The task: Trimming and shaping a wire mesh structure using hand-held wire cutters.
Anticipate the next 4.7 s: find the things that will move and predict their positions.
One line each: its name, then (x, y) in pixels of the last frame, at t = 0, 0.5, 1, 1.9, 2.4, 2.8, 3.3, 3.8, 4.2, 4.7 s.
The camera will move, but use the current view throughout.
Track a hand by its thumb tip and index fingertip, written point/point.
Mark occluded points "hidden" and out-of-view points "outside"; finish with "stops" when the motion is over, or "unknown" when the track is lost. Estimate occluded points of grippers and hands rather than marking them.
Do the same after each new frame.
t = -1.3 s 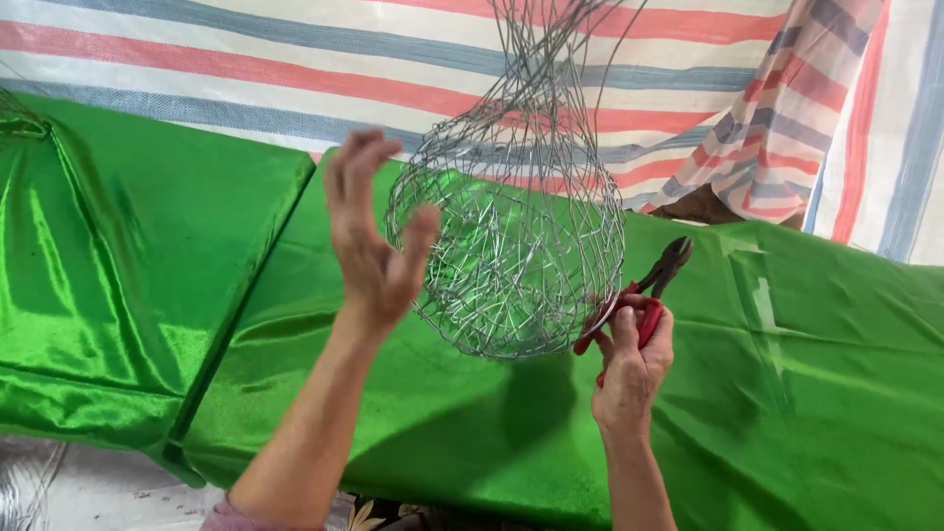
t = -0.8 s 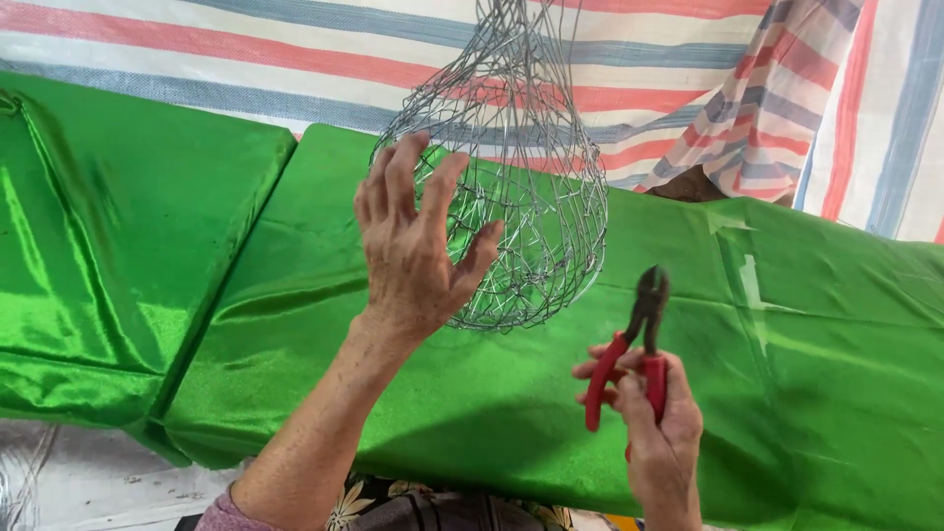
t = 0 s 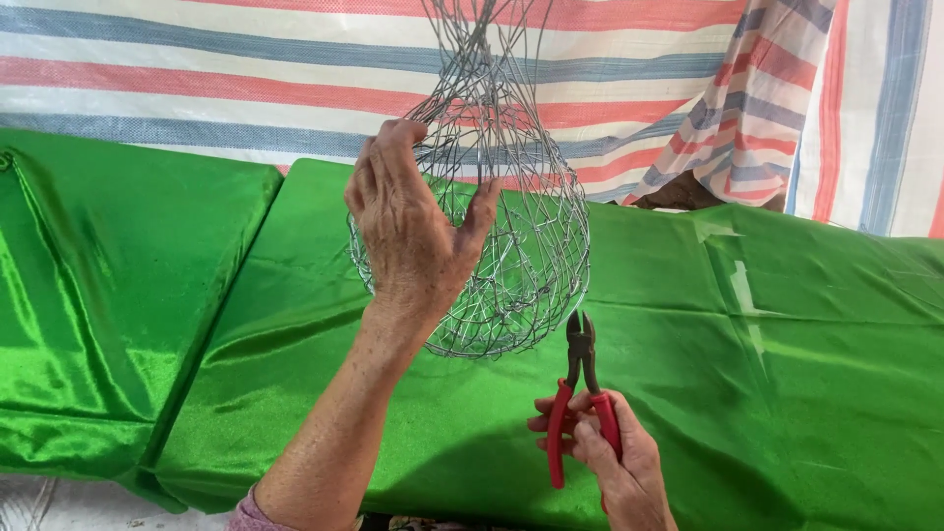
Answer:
silver wire mesh vase: (475, 224) (477, 222) (474, 228) (461, 225) (447, 232) (445, 231) (443, 234) (457, 233) (478, 232) (482, 220)
red-handled wire cutters: (581, 391) (584, 373) (606, 331) (589, 281) (573, 290) (572, 283) (575, 273) (593, 280) (677, 263) (614, 202)
left hand: (498, 179)/(422, 126) (479, 185)/(383, 121) (487, 193)/(400, 126) (492, 199)/(410, 131) (494, 202)/(411, 134) (495, 203)/(417, 133) (496, 203)/(416, 134) (497, 204)/(419, 133) (497, 204)/(403, 124) (396, 254)/(362, 227)
right hand: (583, 425)/(565, 413) (586, 411)/(565, 401) (619, 372)/(606, 361) (606, 314)/(576, 306) (592, 322)/(566, 313) (578, 318)/(572, 321) (591, 302)/(573, 300) (616, 310)/(582, 300) (669, 286)/(658, 276) (609, 212)/(607, 206)

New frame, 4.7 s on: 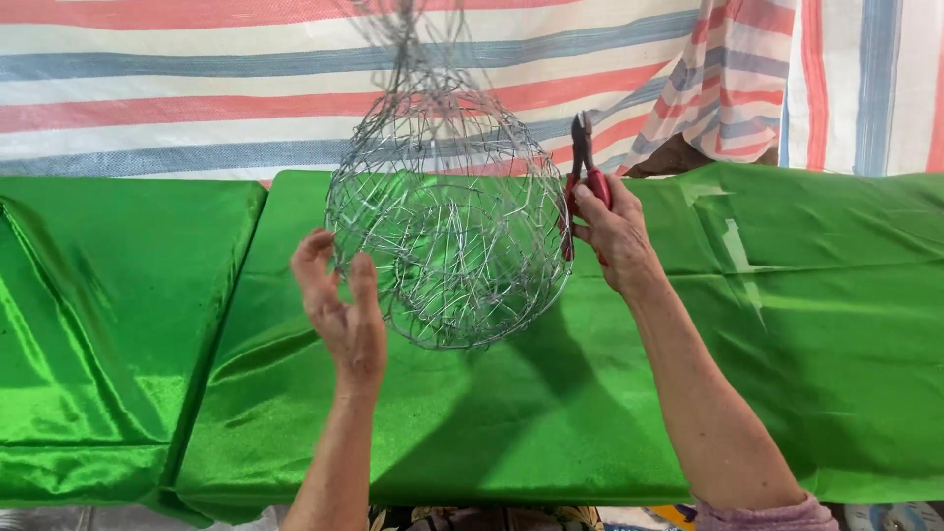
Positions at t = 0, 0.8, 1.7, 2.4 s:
red-handled wire cutters: (581, 177) (614, 260) (533, 407) (536, 388)
left hand: (365, 255)/(331, 233) (339, 164)/(352, 167) (420, 336)/(364, 297) (424, 325)/(361, 291)
right hand: (577, 187)/(576, 182) (611, 284)/(614, 275) (558, 427)/(535, 434) (561, 405)/(541, 413)

